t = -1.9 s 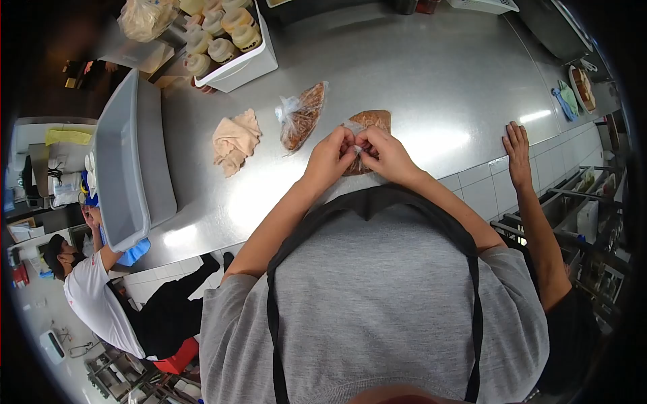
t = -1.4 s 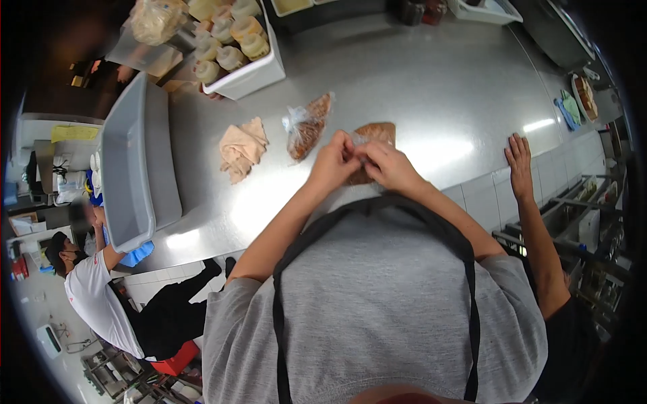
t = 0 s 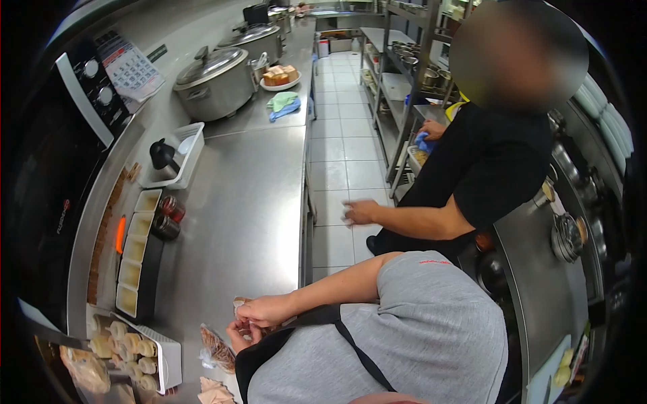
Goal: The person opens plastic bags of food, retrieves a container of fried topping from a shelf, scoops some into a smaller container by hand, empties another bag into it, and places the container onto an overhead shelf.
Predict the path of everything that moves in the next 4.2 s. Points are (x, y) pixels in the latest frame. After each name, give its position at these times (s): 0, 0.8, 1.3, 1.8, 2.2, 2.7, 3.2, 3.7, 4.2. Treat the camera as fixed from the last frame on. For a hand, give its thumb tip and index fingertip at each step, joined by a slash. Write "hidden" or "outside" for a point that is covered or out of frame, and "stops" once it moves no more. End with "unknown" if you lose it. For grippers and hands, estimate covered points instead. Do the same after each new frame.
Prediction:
clear plastic bag of brown food: (248, 311) (252, 307) (258, 315) (264, 323) (269, 329) (242, 315) (252, 286) (253, 287) hidden
left hand: (253, 325)/(239, 322) (264, 317)/(252, 311) (265, 313)/(256, 307) (266, 312)/(261, 304) (259, 308)/(249, 302) (217, 314)/(197, 311) (486, 193)/(540, 150) (511, 173)/(541, 129) unknown
right hand: (253, 326)/(247, 321) (262, 327)/(260, 321) (261, 327)/(254, 318) (270, 322)/(268, 319) (255, 315)/(246, 308) (244, 307)/(235, 308) (247, 275)/(241, 277) (247, 274)/(243, 276) unknown

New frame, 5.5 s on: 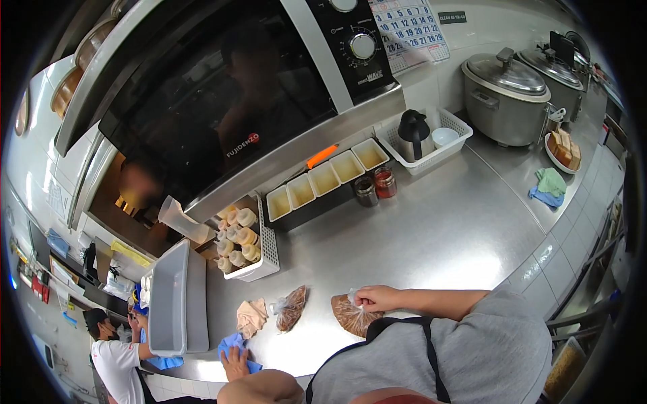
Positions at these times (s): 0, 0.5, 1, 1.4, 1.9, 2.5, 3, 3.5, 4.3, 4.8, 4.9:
left hand: (230, 401)/(235, 394) (355, 318)/(350, 309) (366, 317)/(358, 312) (365, 315)/(358, 314) (363, 313)/(358, 314) (363, 305)/(357, 304) (364, 304)/(357, 303) (364, 306)/(358, 305) (369, 301)/(361, 299) stops

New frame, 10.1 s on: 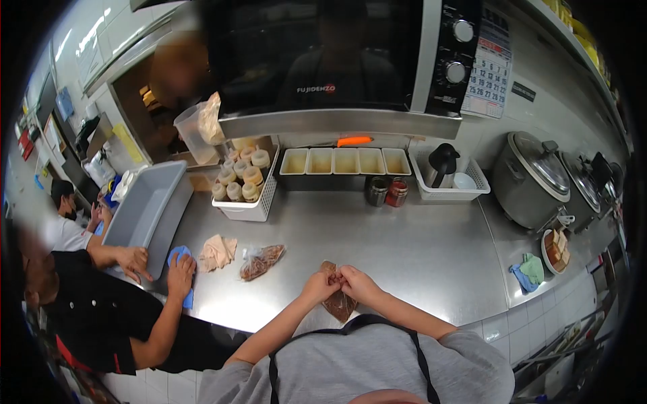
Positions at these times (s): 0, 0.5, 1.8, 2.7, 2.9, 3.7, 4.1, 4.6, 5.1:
left hand: (340, 283)/(335, 280) (342, 283)/(336, 281) (335, 295)/(332, 288) (303, 365)/(345, 350) (304, 349)/(318, 351) (314, 278)/(317, 278) (329, 274)/(329, 267) (327, 280)/(326, 272) (328, 282)/(327, 277)

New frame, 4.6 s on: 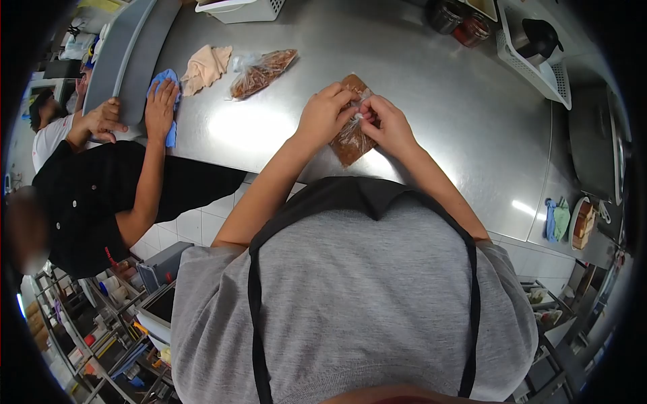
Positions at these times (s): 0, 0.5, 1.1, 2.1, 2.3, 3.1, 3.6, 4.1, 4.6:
clear plastic bag of brown food: (353, 122) (355, 125) (362, 123) (368, 126) (369, 125) stops
left hand: (353, 111)/(354, 99) (355, 115)/(354, 107) (367, 114)/(358, 107) (375, 114)/(365, 109) (376, 112)/(363, 108) (369, 113)/(363, 110) (374, 114)/(372, 108) (374, 117)/(365, 111) (378, 109)/(367, 103)
right hand: (363, 122)/(365, 113) (368, 120)/(372, 114) (372, 116)/(376, 106) (383, 121)/(386, 113) (387, 120)/(389, 111) (381, 119)/(384, 110) (382, 118)/(387, 115) (382, 123)/(388, 115) (380, 116)/(385, 109)

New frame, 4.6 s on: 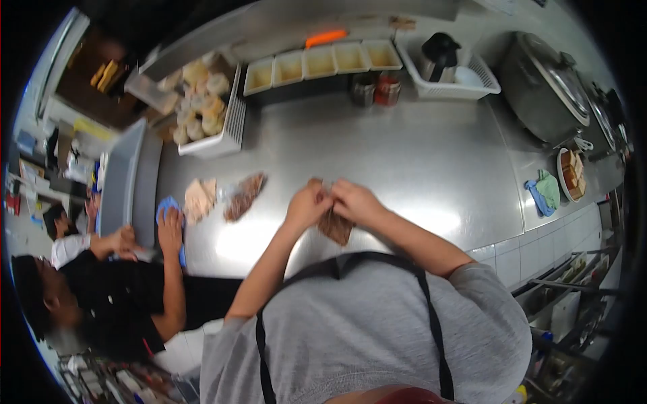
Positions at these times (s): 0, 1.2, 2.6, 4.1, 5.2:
clear plastic bag of brown food: (333, 215) (330, 214) (330, 218) (329, 202) (306, 207)
left hand: (331, 198)/(323, 197) (327, 204)/(323, 199) (334, 203)/(331, 195) (328, 194)/(324, 194) (294, 175)/(295, 180)
right hand: (333, 203)/(335, 197) (336, 205)/(337, 200) (337, 203)/(341, 202) (337, 200)/(344, 196) (341, 192)/(339, 181)

